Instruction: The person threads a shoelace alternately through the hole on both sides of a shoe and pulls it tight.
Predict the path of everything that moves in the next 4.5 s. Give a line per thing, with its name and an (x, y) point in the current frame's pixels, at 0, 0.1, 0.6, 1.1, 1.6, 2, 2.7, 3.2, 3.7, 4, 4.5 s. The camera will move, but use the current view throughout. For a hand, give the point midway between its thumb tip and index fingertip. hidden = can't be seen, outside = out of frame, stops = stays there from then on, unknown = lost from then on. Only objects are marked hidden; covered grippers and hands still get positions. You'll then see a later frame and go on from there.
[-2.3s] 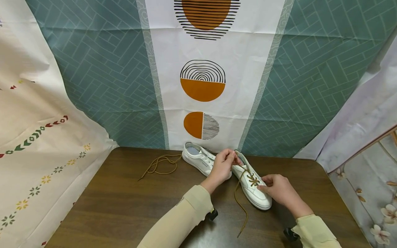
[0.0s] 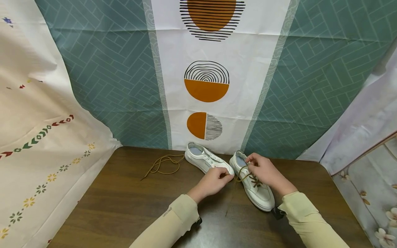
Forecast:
brown shoelace: (251, 178) (252, 178) (254, 178) (254, 177) (233, 168) (228, 171) (252, 179) (253, 178) stops
left hand: (229, 180) (227, 181) (218, 184) (222, 170) (226, 153) (213, 143) (233, 156) (248, 165) (250, 169) stops
right hand: (246, 164) (246, 163) (258, 137) (247, 145) (230, 170) (231, 175) (251, 168) (253, 168) stops

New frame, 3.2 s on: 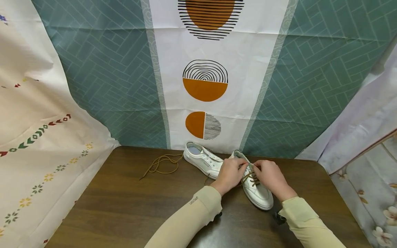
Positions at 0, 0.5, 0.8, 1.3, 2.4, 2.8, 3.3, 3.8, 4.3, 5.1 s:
left hand: (247, 165) (248, 168) (248, 168) (249, 169) (239, 168) (239, 168) (239, 168) (239, 168) (239, 169) (232, 167)
right hand: (251, 168) (251, 166) (250, 166) (253, 167) (253, 166) (255, 170) (262, 157) (272, 150) (272, 150) (272, 157)

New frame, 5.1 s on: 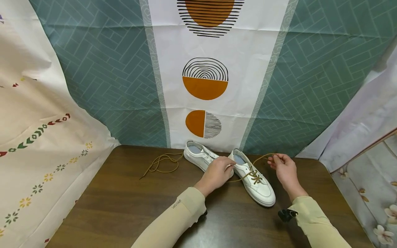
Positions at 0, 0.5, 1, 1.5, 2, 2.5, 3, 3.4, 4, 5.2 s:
left hand: (233, 166) (213, 167) (206, 166) (206, 167) (213, 165) (232, 163) (247, 167) (245, 170) stops
right hand: (273, 155) (269, 155) (217, 180) (216, 196) (226, 172) (255, 148) (253, 156) (250, 159) (243, 163) (245, 163)

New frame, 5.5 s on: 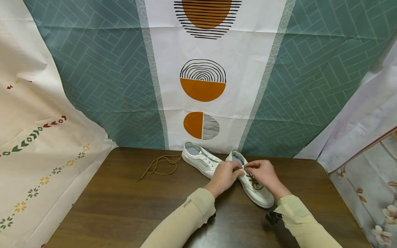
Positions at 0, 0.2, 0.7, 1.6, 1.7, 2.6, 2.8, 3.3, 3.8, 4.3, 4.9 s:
white sneaker: (252, 184) (253, 184) (253, 184) (254, 185) (253, 185) (253, 184) (253, 185) (251, 181) (251, 180) (251, 178) (262, 172)
brown shoelace: (254, 181) (255, 182) (254, 181) (252, 179) (252, 179) (253, 179) (252, 177) (253, 179) (253, 178) (253, 178) (266, 172)
left hand: (242, 172) (242, 172) (242, 173) (239, 165) (241, 164) (235, 175) (233, 165) (237, 162) (233, 160) (238, 172) (242, 182)
right hand: (244, 168) (245, 168) (245, 168) (245, 168) (245, 168) (248, 170) (251, 170) (250, 179) (252, 181) (252, 183) (268, 179)

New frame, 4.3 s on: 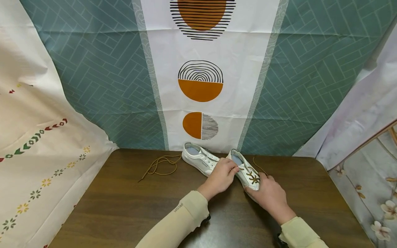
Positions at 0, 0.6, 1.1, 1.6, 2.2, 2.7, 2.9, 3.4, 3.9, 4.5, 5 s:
white sneaker: (249, 176) (261, 171) (270, 171) (276, 171) stops
white sneaker: (203, 161) (203, 161) (203, 161) (203, 161) (203, 161) (204, 162) (204, 162) (212, 168) (214, 170) stops
brown shoelace: (252, 176) (264, 170) (274, 170) (280, 169) stops
brown shoelace: (161, 165) (161, 165) (161, 165) (161, 165) (161, 165) (161, 165) (161, 165) (161, 165) (158, 167) (202, 174) (202, 169)
left hand: (237, 171) (242, 180) (244, 183) (241, 179) (204, 162) (181, 163) (177, 163) (177, 168) (173, 172) (206, 169) (196, 156)
right hand: (251, 182) (267, 177) (278, 177) (284, 176) (254, 162) (215, 168) (216, 170) (221, 178) (224, 180) (211, 169) (218, 175)

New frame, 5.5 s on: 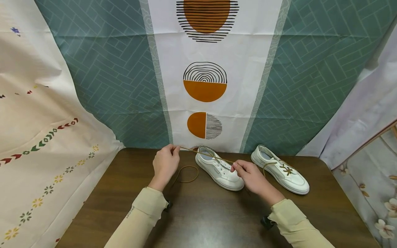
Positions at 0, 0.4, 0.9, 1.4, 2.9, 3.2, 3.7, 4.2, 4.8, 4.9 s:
brown shoelace: (202, 154) (197, 170) (186, 167) (185, 168) (189, 167) (189, 168) (188, 169) (186, 171) (188, 170) (189, 169)
left hand: (178, 150) (186, 157) (220, 175) (216, 172) (218, 176) (220, 176) (221, 171) (226, 170) (223, 158) (222, 155)
right hand: (231, 168) (226, 173) (220, 180) (224, 176) (225, 173) (225, 174) (226, 173) (231, 163) (227, 169) (227, 169)

